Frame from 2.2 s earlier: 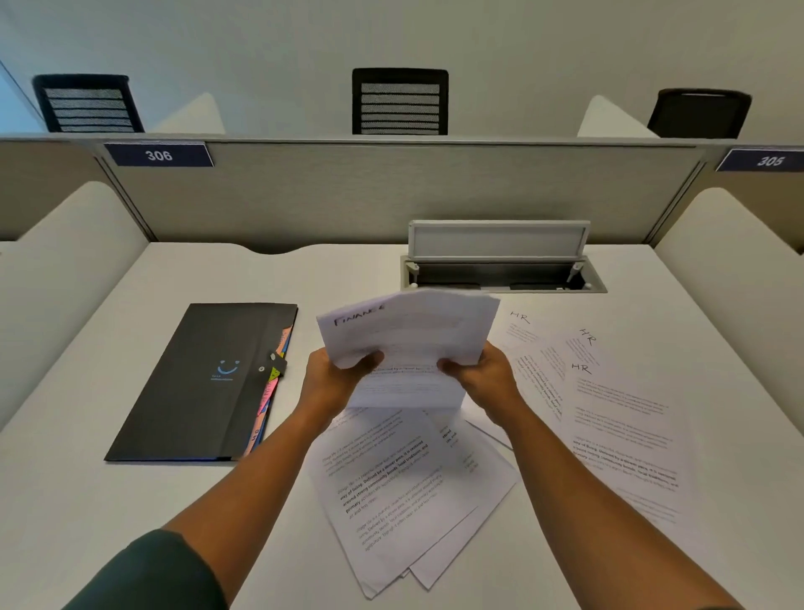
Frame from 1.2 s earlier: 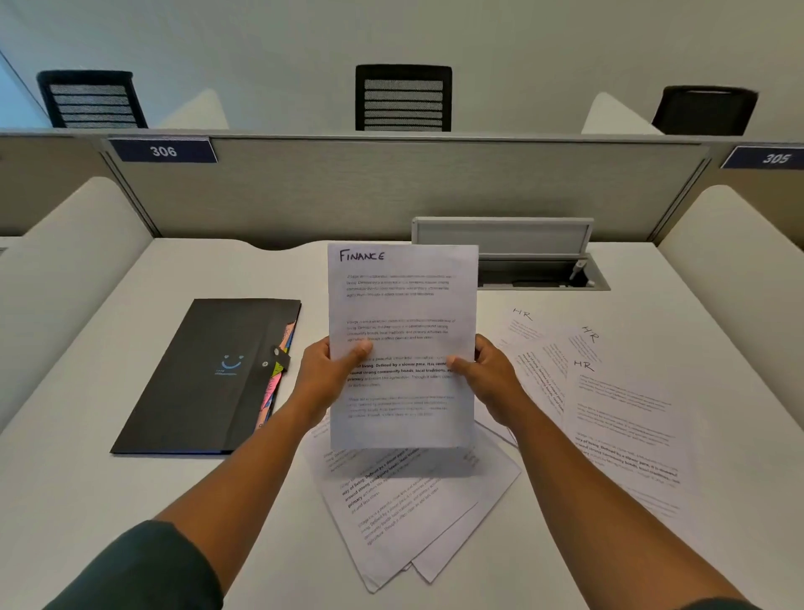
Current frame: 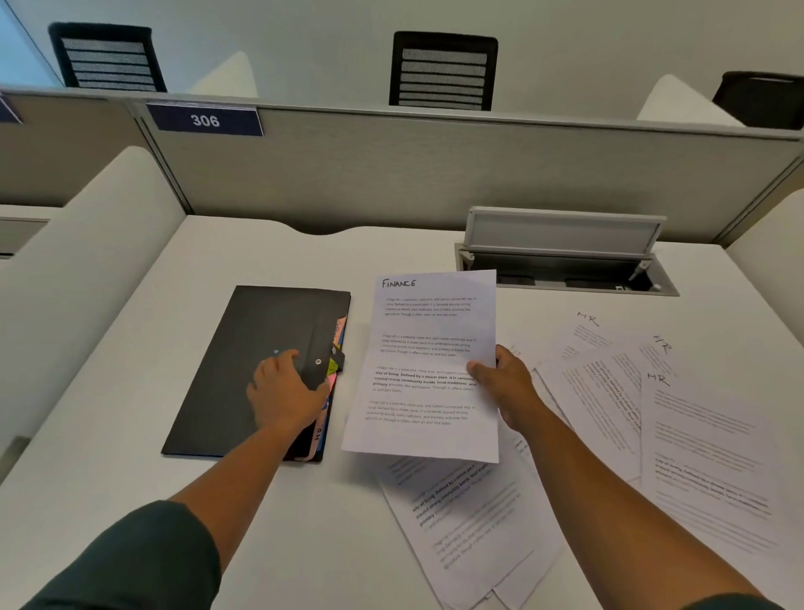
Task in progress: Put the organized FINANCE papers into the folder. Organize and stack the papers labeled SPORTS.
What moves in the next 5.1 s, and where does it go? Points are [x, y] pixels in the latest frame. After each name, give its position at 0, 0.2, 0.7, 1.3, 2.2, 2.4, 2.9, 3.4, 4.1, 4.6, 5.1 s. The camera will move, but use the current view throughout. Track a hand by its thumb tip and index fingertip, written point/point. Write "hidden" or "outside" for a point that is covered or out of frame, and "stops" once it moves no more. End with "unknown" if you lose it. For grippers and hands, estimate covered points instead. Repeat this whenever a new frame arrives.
FINANCE paper stack: [427, 366] [422, 367] [414, 373] [409, 365] [348, 351] [338, 356] [311, 403] [314, 390] hidden hidden hidden
black smiley folder: [261, 369] [260, 368] [261, 368] [254, 359] [241, 359] [238, 361] [251, 360] [252, 360] [253, 364] [258, 369] [260, 371]
left hand: [330, 381]/[294, 356] [331, 389]/[293, 355] [320, 392]/[304, 363] [316, 378]/[290, 340] [291, 362]/[293, 348] [294, 360]/[295, 348] [302, 361]/[296, 349] [304, 366]/[295, 341] [306, 372]/[301, 349] [312, 380]/[312, 356] [330, 394]/[337, 382]
right hand: [469, 365]/[472, 351] [463, 365]/[467, 352] [456, 370]/[460, 355] [451, 365]/[456, 350] [391, 342]/[391, 334] [371, 345]/[370, 337] [312, 352]/[310, 355] [325, 348]/[325, 348] [313, 367]/[319, 349] [327, 362]/[337, 357] [347, 378]/[360, 361]

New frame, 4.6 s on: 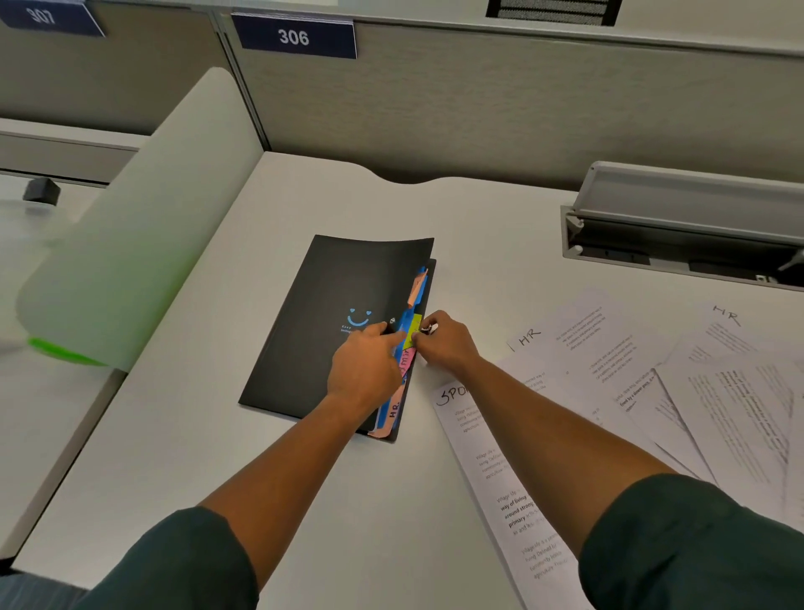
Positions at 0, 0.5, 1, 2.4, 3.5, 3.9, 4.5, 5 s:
SPORTS sheet: [513, 503] [513, 503] [513, 503] [577, 466] [608, 450] [593, 443] [586, 437] [596, 444]
SPORTS sheet: hidden hidden hidden [504, 447] [524, 481] [520, 488] [511, 462] [523, 459]
SPORTS sheet: [623, 609] [623, 609] [623, 609] [623, 609] hidden hidden [545, 570] [584, 551]
left hand: [401, 353]/[401, 326] [420, 372]/[427, 358] [477, 439]/[461, 400] [519, 467]/[494, 452] [492, 445]/[488, 453] [498, 437]/[488, 436] [503, 421]/[499, 426] [558, 401]/[548, 403]
right hand: [414, 333]/[424, 327] [439, 355]/[451, 337] [553, 397]/[563, 380] [662, 446]/[656, 443] [704, 447]/[687, 430] [689, 446]/[668, 425] [680, 443]/[659, 421] [662, 432]/[663, 410]

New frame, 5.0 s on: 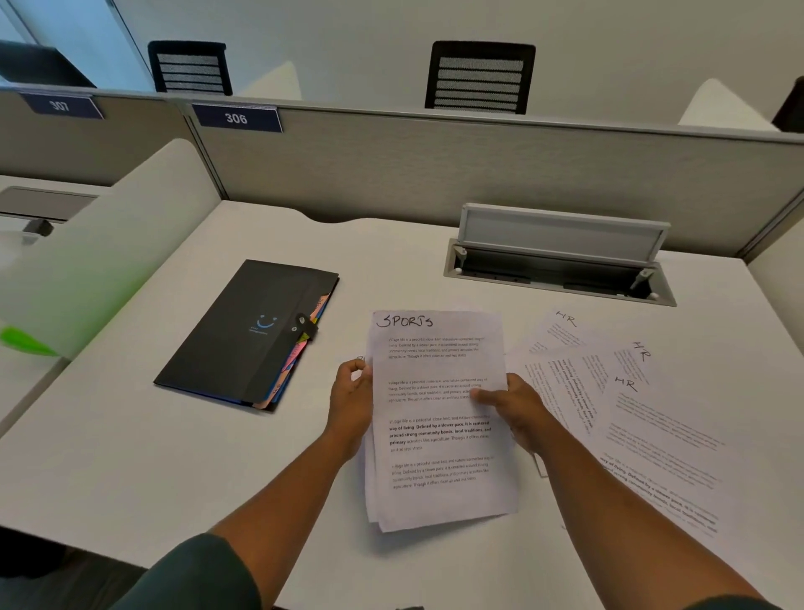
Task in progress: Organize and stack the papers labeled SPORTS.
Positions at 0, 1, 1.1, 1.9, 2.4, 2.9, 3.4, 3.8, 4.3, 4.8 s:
SPORTS sheet: [442, 418] [464, 422] [459, 413] [421, 409] [406, 323] [400, 350] [388, 346] stops
SPORTS sheet: [370, 422] [390, 419] [384, 419] hidden hidden hidden hidden hidden hidden hidden
SPORTS sheet: [369, 465] [368, 419] [365, 418] hidden hidden hidden hidden hidden hidden hidden
left hand: [374, 361]/[375, 367] [368, 391]/[370, 393] [372, 386]/[374, 389] [354, 335]/[388, 344] [381, 319]/[373, 314] [375, 347]/[358, 324] [354, 344]/[352, 337] [359, 350]/[353, 336] [356, 357]/[354, 345] [359, 365]/[354, 346]
right hand: [471, 394]/[483, 382] [493, 399]/[493, 387] [488, 391]/[489, 379] [458, 370]/[462, 360] [447, 313]/[460, 298] [439, 359]/[461, 337] [440, 349]/[454, 332] [439, 366]/[450, 344] [433, 379]/[443, 358] [428, 381]/[436, 364]

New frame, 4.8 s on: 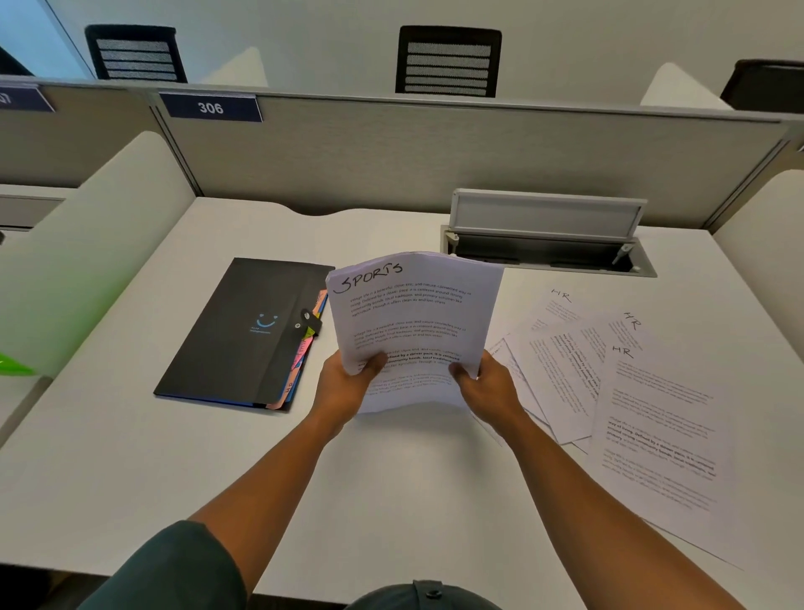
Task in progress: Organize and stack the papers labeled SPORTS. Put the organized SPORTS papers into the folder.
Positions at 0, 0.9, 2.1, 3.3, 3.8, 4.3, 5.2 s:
SPORTS sheet: [412, 332] [404, 337] [383, 352] [346, 315] [306, 318] [286, 321] [283, 298]
left hand: [382, 354]/[372, 336] [372, 334]/[369, 328] [299, 336]/[291, 333] [267, 329]/[264, 310] [262, 324]/[262, 306] [269, 326]/[268, 318] [266, 321]/[264, 311]
right hand: [451, 364]/[454, 347] [449, 337]/[453, 325] [428, 344]/[433, 334] [396, 306]/[402, 301] [350, 305]/[353, 302] [313, 298]/[321, 294] [298, 319]/[301, 313]

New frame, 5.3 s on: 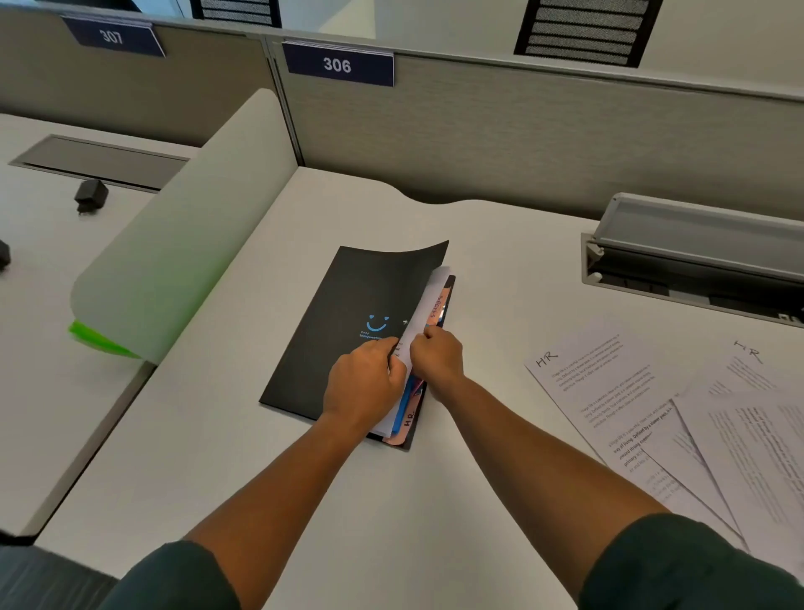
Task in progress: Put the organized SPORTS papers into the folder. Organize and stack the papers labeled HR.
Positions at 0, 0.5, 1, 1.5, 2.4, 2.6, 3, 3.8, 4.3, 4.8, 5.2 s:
black smiley folder: [357, 337] [358, 338] [355, 338] [356, 338] [330, 325] stops
SPORTS sheet: [417, 321] [402, 351] [406, 353] hidden hidden hidden hidden hidden hidden hidden hidden
HR sheet: outside outside outside outside outside outside outside outside [779, 488] stops
HR sheet: [754, 465] [754, 465] [754, 465] [754, 465] [754, 465] [754, 465] [754, 465] [754, 465] [745, 442] [737, 421] [741, 424]
left hand: [401, 347]/[395, 332] [400, 348]/[397, 345] [406, 354]/[399, 344] [421, 373]/[408, 367] [558, 417]/[557, 417] [609, 449]/[612, 452] [726, 504]/[705, 485] outside outside/[794, 467] [763, 447]/[735, 394] [763, 456]/[730, 432]
right hand: [420, 337]/[417, 335] [413, 326]/[423, 315] [409, 359]/[425, 336] [437, 349]/[446, 334] [658, 430]/[658, 415] [714, 470]/[716, 455] outside outside outside outside outside

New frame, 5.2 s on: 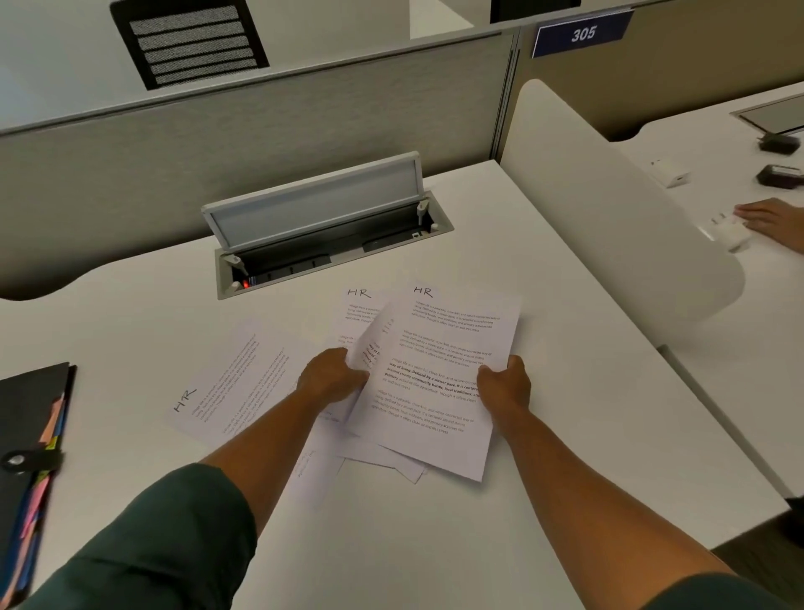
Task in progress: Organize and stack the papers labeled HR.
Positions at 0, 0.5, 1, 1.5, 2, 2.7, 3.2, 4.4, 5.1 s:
HR sheet: [436, 380] [426, 382] [417, 381] [413, 354] [418, 371] [402, 381] [394, 364] [378, 375] [338, 378]
HR sheet: [356, 321] [356, 321] [356, 321] [356, 321] [343, 360] [337, 351] hidden hidden hidden
HR sheet: [249, 392] [249, 392] [249, 392] [249, 392] [249, 392] [249, 392] [249, 392] [277, 414] [257, 427]
left hand: [371, 376]/[354, 367] [373, 364]/[373, 375] [361, 399]/[361, 397] [356, 402]/[356, 390] [349, 390]/[307, 369] [367, 381]/[360, 370] [365, 388]/[367, 376] [266, 434]/[246, 431] [244, 397]/[265, 391]
right hand: [488, 370]/[494, 361] [474, 369]/[482, 364] [470, 373]/[492, 381] [468, 377]/[475, 381] [480, 380]/[473, 373] [463, 385]/[455, 379] [434, 363]/[445, 362] [414, 366]/[413, 355] [377, 371]/[382, 357]

